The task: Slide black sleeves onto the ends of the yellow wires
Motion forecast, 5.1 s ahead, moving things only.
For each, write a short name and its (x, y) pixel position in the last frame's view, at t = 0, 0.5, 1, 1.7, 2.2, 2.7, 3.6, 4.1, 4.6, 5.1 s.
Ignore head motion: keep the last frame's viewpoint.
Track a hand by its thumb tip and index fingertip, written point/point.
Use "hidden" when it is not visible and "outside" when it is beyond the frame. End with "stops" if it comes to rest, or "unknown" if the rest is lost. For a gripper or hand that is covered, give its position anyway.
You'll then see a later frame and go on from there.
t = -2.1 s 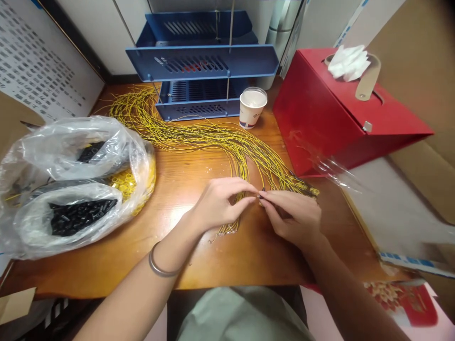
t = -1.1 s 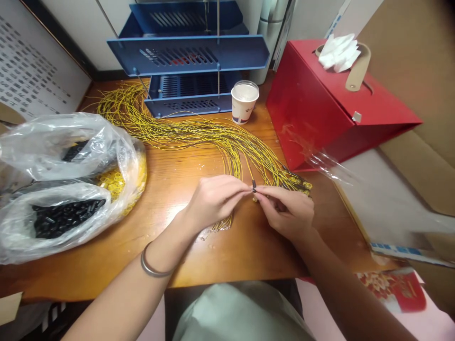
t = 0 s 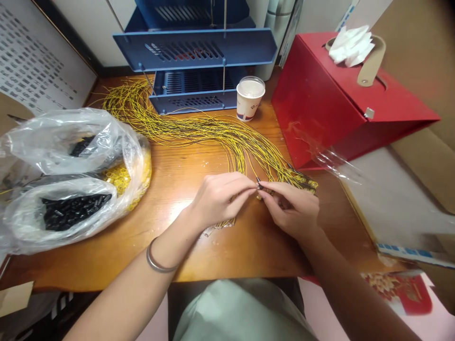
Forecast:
yellow wire with black sleeve: (258, 182) (259, 182) (267, 181) (284, 173) (262, 184) (263, 184) (265, 182) (296, 176) (287, 183) hidden
left hand: (252, 193)/(258, 191) (251, 188)/(256, 178) (251, 181)/(260, 163) (224, 159)/(221, 146) (258, 189)/(261, 180) (259, 190)/(262, 187) (256, 185)/(256, 181) (232, 126)/(236, 132) (224, 118)/(217, 126) (218, 206)/(221, 208)
right hand: (263, 192)/(259, 186) (265, 192)/(262, 186) (272, 191)/(272, 184) (288, 183)/(288, 173) (265, 194)/(263, 183) (267, 192)/(264, 182) (274, 191)/(272, 183) (298, 184)/(301, 180) (292, 191)/(292, 184) (295, 194)/(290, 188)

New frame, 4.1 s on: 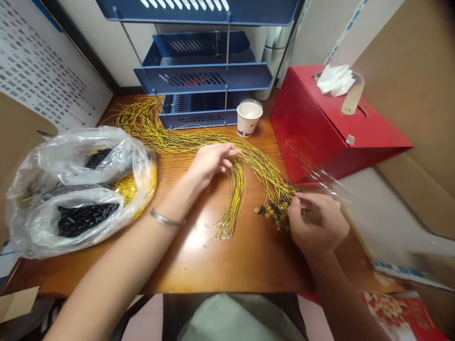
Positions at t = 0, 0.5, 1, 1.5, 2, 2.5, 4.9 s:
left hand: (232, 144)/(236, 149) (225, 135)/(219, 142) (217, 218)/(219, 220) (215, 231)/(217, 224) (216, 224)/(216, 219) (150, 217)/(146, 215) unknown
right hand: (292, 199)/(295, 196) (287, 206)/(287, 199) (290, 209)/(286, 203) (288, 210)/(286, 203) (287, 210)/(286, 204) (283, 216)/(284, 210) (256, 219)/(249, 222)

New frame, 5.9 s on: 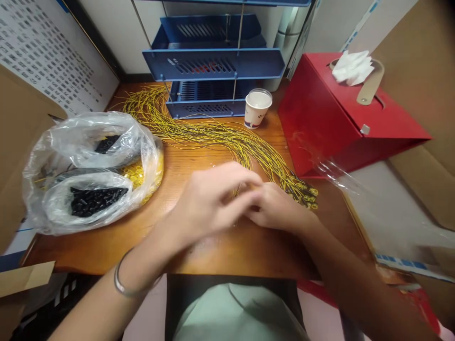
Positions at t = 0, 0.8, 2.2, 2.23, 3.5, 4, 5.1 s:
yellow wire with black sleeve: (234, 200) (237, 188) stops
left hand: (240, 202)/(243, 198) (232, 186)/(235, 179) (236, 195)/(239, 184) (236, 196)/(239, 184) (233, 196)/(236, 188) (235, 194)/(237, 185) (232, 194)/(239, 185)
right hand: (237, 206)/(233, 205) (242, 194)/(241, 192) (244, 192)/(240, 194) (244, 192)/(240, 195) (244, 194)/(237, 198) (241, 194)/(238, 192) (240, 194)/(238, 194)

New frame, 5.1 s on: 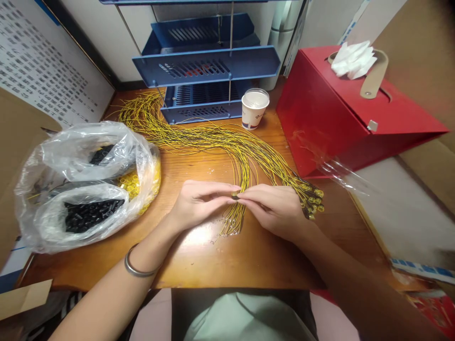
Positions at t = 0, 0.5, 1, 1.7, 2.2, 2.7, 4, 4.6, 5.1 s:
left hand: (232, 201)/(239, 191) (233, 199)/(237, 189) (235, 201)/(238, 189) (237, 199)/(239, 187) (236, 199)/(239, 190) (234, 198)/(237, 176) (238, 200)/(233, 184) (237, 199)/(238, 194) (237, 202)/(235, 192)
right hand: (241, 201)/(239, 201) (241, 200)/(236, 195) (241, 200)/(235, 201) (240, 197)/(235, 207) (239, 198)/(235, 202) (239, 195)/(234, 194) (244, 193)/(239, 189) (243, 195)/(237, 192) (245, 196)/(239, 194)

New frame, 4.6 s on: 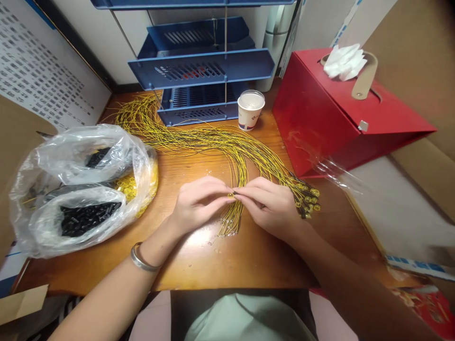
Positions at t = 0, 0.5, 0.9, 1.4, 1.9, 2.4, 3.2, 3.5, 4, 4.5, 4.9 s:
left hand: (233, 200)/(234, 195) (233, 203)/(231, 193) (236, 204)/(235, 196) (232, 194)/(231, 187) (231, 196)/(235, 184) (231, 194)/(234, 184) (235, 196)/(233, 189) (235, 200)/(235, 190) (240, 204)/(237, 187) (238, 203)/(244, 190) (239, 203)/(244, 192)
right hand: (240, 195)/(234, 192) (241, 197)/(235, 195) (240, 196)/(234, 194) (240, 193)/(233, 191) (233, 198)/(226, 203) (235, 195)/(230, 206) (235, 197)/(230, 208) (235, 199)/(224, 196) (234, 201)/(221, 199) (237, 196)/(234, 206) (238, 197)/(232, 203)

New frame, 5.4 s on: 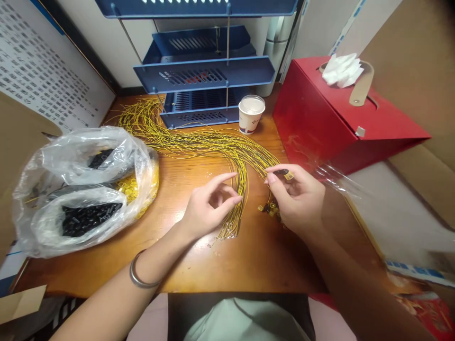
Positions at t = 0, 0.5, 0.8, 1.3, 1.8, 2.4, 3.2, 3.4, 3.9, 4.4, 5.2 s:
yellow wire with black sleeve: (279, 174) (289, 188) (292, 197) (294, 202) hidden hidden hidden hidden hidden hidden hidden
yellow wire with bare end: hidden hidden hidden hidden hidden (233, 205) (227, 211) (227, 207) (231, 185) stops
left hand: (240, 201)/(238, 176) (239, 198)/(242, 180) (254, 188)/(260, 174) (267, 183)/(269, 184) (233, 184)/(232, 183) (229, 207)/(226, 211) (225, 197)/(225, 201) (227, 191)/(220, 203) (229, 186)/(224, 188) (230, 192)/(229, 189) (228, 188)/(231, 187)
right hand: (269, 177)/(264, 173) (290, 194)/(289, 185) (294, 203)/(291, 191) (295, 209)/(298, 201) (294, 216)/(285, 202) (237, 210)/(239, 213) (235, 205)/(233, 209) (235, 204)/(233, 207) (237, 187)/(237, 187) (235, 191)/(228, 191) (237, 190)/(234, 189)

